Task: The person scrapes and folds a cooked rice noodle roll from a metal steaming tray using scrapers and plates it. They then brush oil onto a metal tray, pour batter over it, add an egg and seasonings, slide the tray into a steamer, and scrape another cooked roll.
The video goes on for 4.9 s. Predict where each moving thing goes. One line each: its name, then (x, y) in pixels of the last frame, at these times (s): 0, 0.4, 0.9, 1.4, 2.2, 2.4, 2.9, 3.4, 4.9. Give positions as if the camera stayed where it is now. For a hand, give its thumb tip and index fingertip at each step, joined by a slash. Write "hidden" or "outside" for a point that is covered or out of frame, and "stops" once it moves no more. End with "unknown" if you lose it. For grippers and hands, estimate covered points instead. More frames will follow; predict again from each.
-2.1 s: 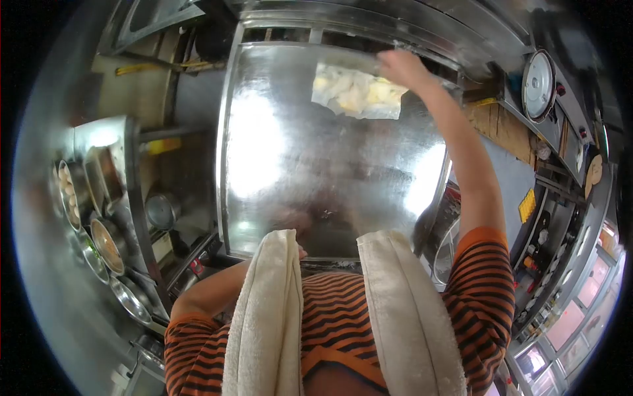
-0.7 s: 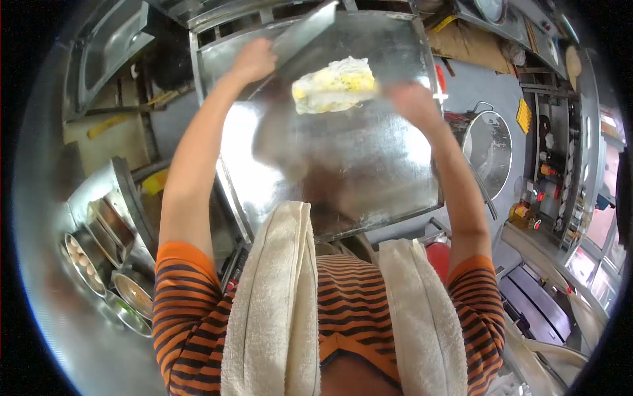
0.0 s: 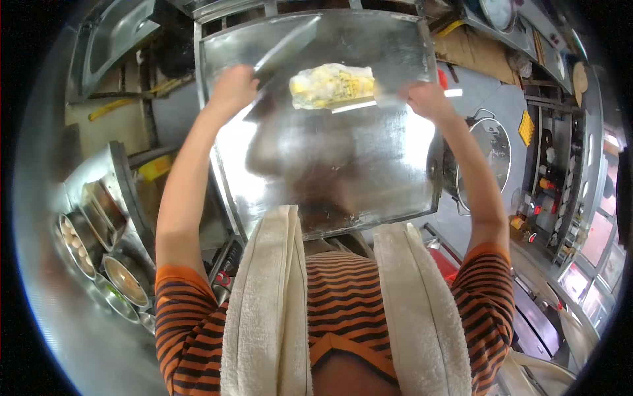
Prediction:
egg rice noodle roll: (332, 86) (332, 86) (332, 86) (332, 86) (332, 86) (332, 86) (334, 91) (408, 238) (376, 353)
wide metal scraper: (282, 51) (281, 75) (231, 139) (235, 147) (241, 141) (258, 80) (314, 71) (400, 205) (402, 324)
wide metal scraper with food specks: (386, 99) (391, 82) (343, 69) (328, 66) (369, 84) (409, 125) (344, 123) (392, 253) (344, 353)
left hand: (255, 84)/(249, 83) (255, 110)/(251, 108) (232, 166)/(227, 171) (232, 163)/(225, 163) (241, 155)/(233, 151) (247, 97)/(242, 90) (312, 75)/(310, 68) (407, 240)/(409, 231) (405, 347)/(408, 342)
right hand: (402, 98)/(402, 93) (403, 105)/(413, 111) (349, 83)/(355, 82) (329, 81)/(334, 77) (380, 100)/(384, 93) (419, 130)/(421, 131) (351, 122)/(350, 128) (406, 275)/(402, 273) (354, 372)/(349, 369)

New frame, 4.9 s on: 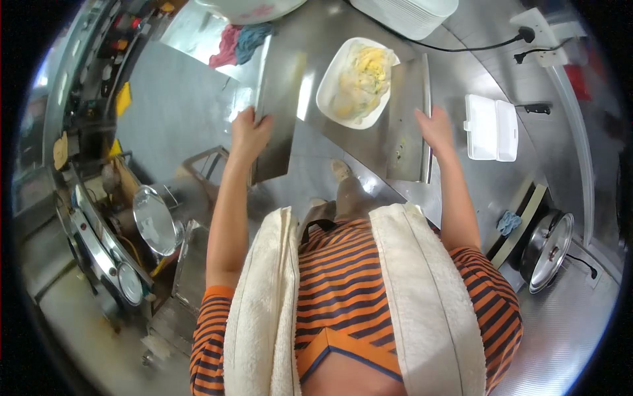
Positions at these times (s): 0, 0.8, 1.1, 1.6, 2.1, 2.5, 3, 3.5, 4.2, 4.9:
wide metal scraper: (277, 114) (210, 226) (216, 281) (370, 347) (444, 327) (416, 338) (416, 338) hidden hidden hidden
wide metal scraper with food specks: (408, 119) (237, 198) (210, 281) (368, 349) (442, 328) (415, 342) stops
large metal steaming tray: (196, 265) (196, 265) (196, 265) (196, 265) (245, 334) (240, 346) (237, 339) (215, 363) (191, 389) hidden
left hand: (271, 117)/(264, 117) (207, 257)/(209, 250) (211, 311)/(209, 304) (363, 363)/(367, 361) (444, 342)/(451, 340) (309, 315)/(315, 314) (313, 339)/(321, 327) (299, 360)/(306, 344) (262, 382)/(266, 371) (327, 336)/(328, 333)
right hand: (417, 108)/(422, 111) (232, 218)/(238, 211) (197, 298)/(199, 292) (199, 235)/(192, 226) (199, 240)/(194, 229) (200, 242)/(192, 231) (200, 258)/(203, 245) (168, 277)/(174, 264) (161, 327)/(156, 321) (212, 337)/(214, 334)

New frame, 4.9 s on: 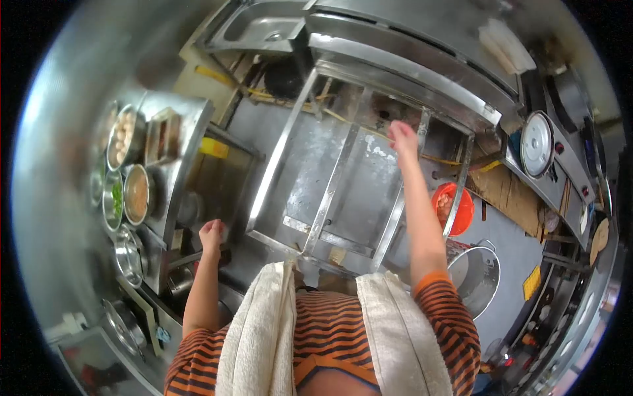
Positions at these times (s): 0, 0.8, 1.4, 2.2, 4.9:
left hand: (219, 219)/(221, 221) (215, 196)/(215, 198) (235, 138)/(224, 136) (232, 130)/(230, 128) (233, 131)/(227, 128)
right hand: (395, 124)/(395, 123) (283, 273)/(285, 274) (300, 196)/(304, 195) (345, 148)/(351, 148) (359, 134)/(367, 137)

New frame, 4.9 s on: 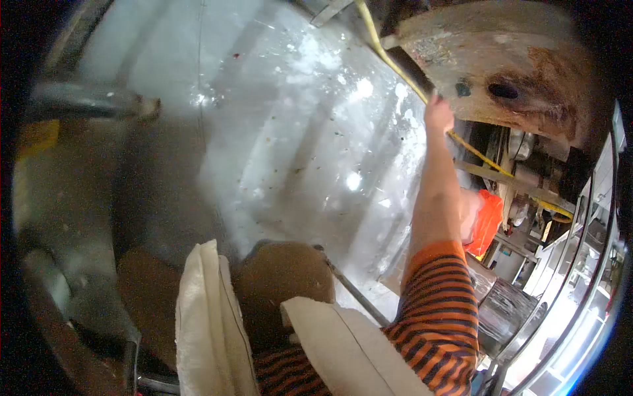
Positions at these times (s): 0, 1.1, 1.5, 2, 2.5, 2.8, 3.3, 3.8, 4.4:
right hand: (426, 91)/(432, 102) outside outside outside outside outside outside outside outside

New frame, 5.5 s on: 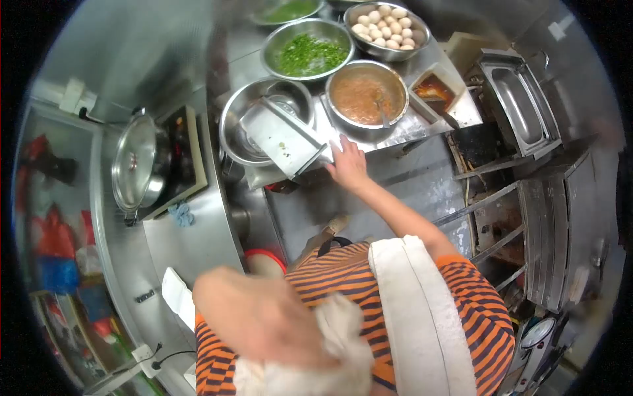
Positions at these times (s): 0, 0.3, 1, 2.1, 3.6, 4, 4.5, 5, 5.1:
wide metal scraper: (285, 139) (285, 139) (285, 139) hidden (283, 135) (354, 152) (438, 261) stops
wide metal scraper with food specks: (283, 140) (283, 140) (283, 140) (283, 140) (282, 137) (358, 157) (453, 324) (445, 322) (448, 318)
large metal steaming tray: hidden hidden hidden (525, 241) (466, 265) stops
thin metal hook tool: (331, 147) (350, 155) (489, 293) (528, 266) (332, 130) hidden hidden hidden hidden
left hand: (291, 357)/(319, 345) (285, 216)/(291, 194) (430, 229)/(434, 221) (350, 243)/(348, 238) (266, 127)/(266, 126) (336, 145)/(344, 135) (443, 260)/(446, 261) stops
right hand: (331, 163)/(333, 142) (356, 172)/(357, 152) (497, 283)/(495, 285) (517, 272)/(516, 275) (340, 153)/(347, 152) (369, 176)/(374, 168) (454, 332)/(455, 334) (449, 327)/(452, 327) (451, 325)/(453, 325)

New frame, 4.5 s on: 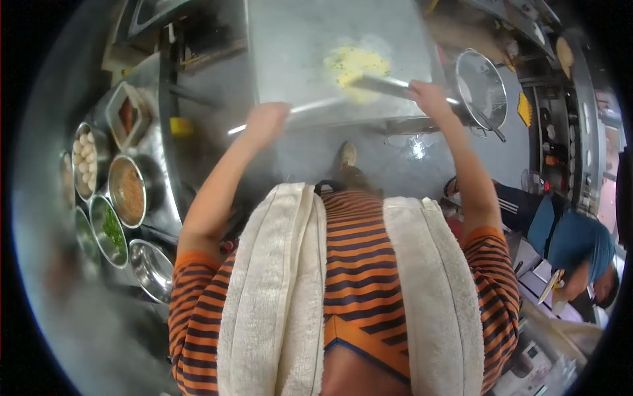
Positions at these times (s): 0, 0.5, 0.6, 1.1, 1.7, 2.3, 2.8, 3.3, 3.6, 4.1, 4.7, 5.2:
wide metal scraper: (287, 114) (316, 95) (313, 94) (314, 101) (317, 17) (306, 3) outside outside outside outside outside outside
wide metal scraper with food specks: (396, 89) (397, 95) (393, 89) (407, 103) (402, 63) (395, 13) outside (430, 30) (409, 1) outside outside outside
egg and scallion rice noodle sheet: (356, 69) (356, 69) (356, 69) (350, 64) (347, 17) (339, 16) (335, 0) (335, 0) outside outside outside outside
left hand: (279, 113)/(283, 107) (304, 103)/(302, 99) (300, 100)/(299, 96) (298, 120)/(299, 108) (290, 28)/(290, 27) (282, 10)/(283, 9) outside outside outside (298, 4)/(291, 3) (260, 3)/(251, 4) outside
right hand: (403, 91)/(409, 90) (403, 91)/(406, 87) (402, 88)/(404, 85) (418, 105)/(417, 104) (417, 65)/(413, 63) (402, 11)/(397, 7) outside (433, 23)/(438, 24) outside outside outside outside

